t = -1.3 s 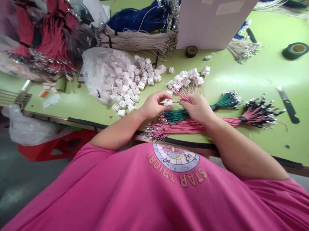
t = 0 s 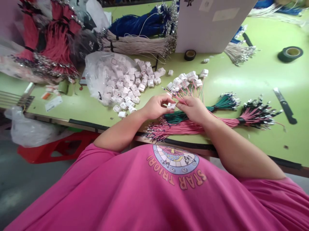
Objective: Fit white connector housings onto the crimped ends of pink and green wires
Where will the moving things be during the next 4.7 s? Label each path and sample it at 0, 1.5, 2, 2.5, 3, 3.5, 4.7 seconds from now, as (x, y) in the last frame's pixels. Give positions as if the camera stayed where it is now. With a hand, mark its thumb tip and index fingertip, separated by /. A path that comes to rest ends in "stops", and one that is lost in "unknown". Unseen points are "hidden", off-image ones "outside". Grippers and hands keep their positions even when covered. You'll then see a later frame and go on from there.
white connector housing: (171, 106) (167, 103) (167, 104) (168, 104) (170, 106) (167, 94) (169, 97)
small bunch of pink and green wires: (182, 101) (185, 103) (180, 103) (180, 103) (180, 104) (185, 94) (179, 103)
left hand: (175, 112)/(173, 105) (171, 110)/(167, 102) (172, 109)/(167, 102) (174, 110)/(168, 103) (174, 111)/(170, 104) (172, 100)/(170, 93) (153, 104)/(153, 98)
right hand: (177, 104)/(181, 108) (180, 106)/(182, 110) (177, 106)/(179, 111) (178, 106)/(183, 111) (179, 107)/(180, 111) (181, 98)/(180, 103) (176, 108)/(174, 110)

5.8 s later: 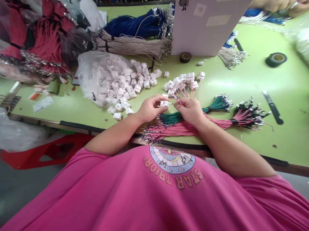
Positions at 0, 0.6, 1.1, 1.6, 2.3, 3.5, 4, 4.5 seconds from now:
white connector housing: (164, 104) (167, 108) (161, 101) (161, 101) (162, 103) (164, 107) (161, 91) (165, 96)
small bunch of pink and green wires: (179, 101) (175, 105) (177, 102) (178, 103) (178, 106) (173, 113) (170, 108) (170, 106)
left hand: (169, 109)/(168, 102) (171, 115)/(172, 107) (166, 104)/(165, 99) (166, 106)/(165, 99) (167, 106)/(166, 101) (170, 112)/(168, 106) (164, 95)/(162, 88) (137, 96)/(135, 92)
right hand: (175, 104)/(180, 110) (172, 107)/(178, 113) (176, 106)/(174, 107) (178, 107)/(175, 109) (179, 107)/(173, 106) (174, 113)/(171, 114) (174, 108)/(167, 105) (170, 111)/(167, 112)

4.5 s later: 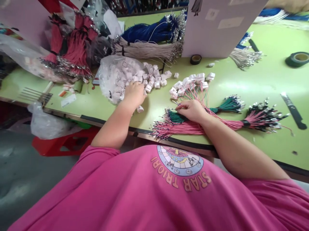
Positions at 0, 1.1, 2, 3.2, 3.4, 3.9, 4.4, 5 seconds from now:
white connector housing: hidden (172, 103) (175, 107) (171, 101) (171, 102) (174, 105) (171, 96) (168, 103)
small bunch of pink and green wires: (179, 105) (186, 102) (184, 102) (186, 102) (186, 102) (183, 103) (175, 110) (184, 107)
left hand: (148, 96)/(146, 91) (175, 110)/(172, 101) (179, 113)/(176, 106) (175, 107)/(172, 99) (176, 108)/(172, 100) (179, 110)/(175, 103) (173, 99)/(173, 94) (149, 96)/(152, 90)
right hand: (179, 110)/(176, 111) (184, 105)/(193, 109) (182, 106)/(189, 110) (184, 106)/(186, 110) (183, 107)/(187, 111) (180, 107)/(182, 111) (179, 112)/(174, 112) (180, 109)/(176, 109)

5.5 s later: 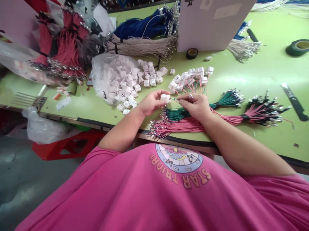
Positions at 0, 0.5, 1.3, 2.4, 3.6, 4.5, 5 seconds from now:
white connector housing: (165, 98) (166, 100) (168, 103) (167, 99) (170, 102) (171, 89) (169, 91)
small bunch of pink and green wires: (188, 98) (188, 99) (183, 104) (181, 102) (179, 102) (173, 103) (178, 104)
left hand: (170, 103)/(169, 95) (171, 104)/(169, 97) (173, 109)/(172, 102) (173, 104)/(171, 97) (175, 108)/(174, 101) (172, 94)/(174, 89) (157, 89)/(154, 81)
right hand: (180, 101)/(177, 101) (180, 101)/(177, 102) (178, 105)/(175, 106) (179, 103)/(183, 111) (177, 105)/(180, 110) (177, 107)/(172, 107) (176, 107)/(174, 108)

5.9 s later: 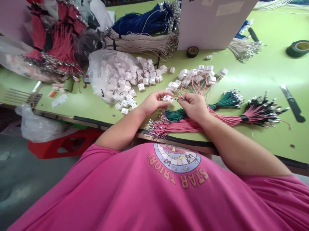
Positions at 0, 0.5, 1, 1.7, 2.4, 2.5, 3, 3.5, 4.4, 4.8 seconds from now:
white connector housing: (168, 99) (170, 104) (167, 99) (170, 103) (166, 96) (167, 93) (166, 94) (166, 94) hidden hidden
white connector housing: hidden hidden hidden hidden hidden hidden hidden (155, 91) (167, 101) (168, 103)
small bunch of pink and green wires: (182, 98) (180, 101) (178, 102) (176, 104) (176, 97) hidden hidden hidden hidden hidden
green crimped wire: hidden hidden hidden hidden hidden hidden hidden (175, 110) (179, 101) (176, 104)
left hand: (172, 104)/(172, 96) (175, 110)/(174, 102) (171, 103)/(171, 96) (174, 109)/(173, 101) (172, 100)/(171, 93) (170, 96)/(170, 89) (163, 93)/(165, 79) (157, 96)/(156, 89) (170, 103)/(170, 97) (172, 107)/(170, 100)
right hand: (179, 100)/(178, 104) (177, 103)/(177, 109) (178, 103)/(175, 106) (176, 106)/(175, 109) (177, 104)/(172, 104) (174, 109)/(171, 109) (173, 113)/(171, 116) (176, 112)/(173, 114) (181, 102)/(178, 105) (178, 105)/(177, 111)

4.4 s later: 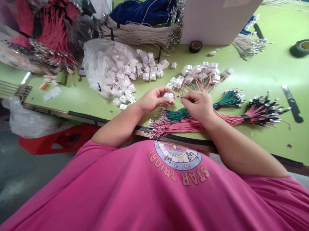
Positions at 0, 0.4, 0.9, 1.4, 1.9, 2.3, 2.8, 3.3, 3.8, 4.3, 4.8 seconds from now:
white connector housing: (168, 98) (169, 99) (166, 95) (168, 98) (168, 98) (168, 97) (168, 100) (169, 101) (170, 100) (168, 87) (166, 90)
white connector housing: (123, 107) (123, 107) (123, 107) (123, 107) (123, 107) (123, 107) (123, 107) (123, 107) (123, 107) (123, 107) (138, 104)
pink crimped wire: hidden hidden hidden (175, 118) (178, 109) (180, 100) (178, 103) (176, 104) (176, 103) hidden hidden
left hand: (172, 100)/(172, 94) (174, 104)/(172, 97) (173, 100)/(169, 93) (172, 101)/(170, 95) (172, 101)/(170, 94) (172, 100)/(170, 94) (172, 102)/(170, 97) (174, 104)/(171, 99) (175, 104)/(172, 98) (169, 88)/(169, 76) (137, 104)/(137, 96)
right hand: (183, 99)/(180, 102) (180, 102)/(179, 108) (176, 109)/(175, 110) (177, 119)/(175, 119) (178, 111)/(176, 111) (184, 102)/(182, 107) (180, 105)/(180, 111) (177, 105)/(174, 108) (177, 104)/(174, 106) (177, 110)/(173, 111) (179, 107)/(174, 107)

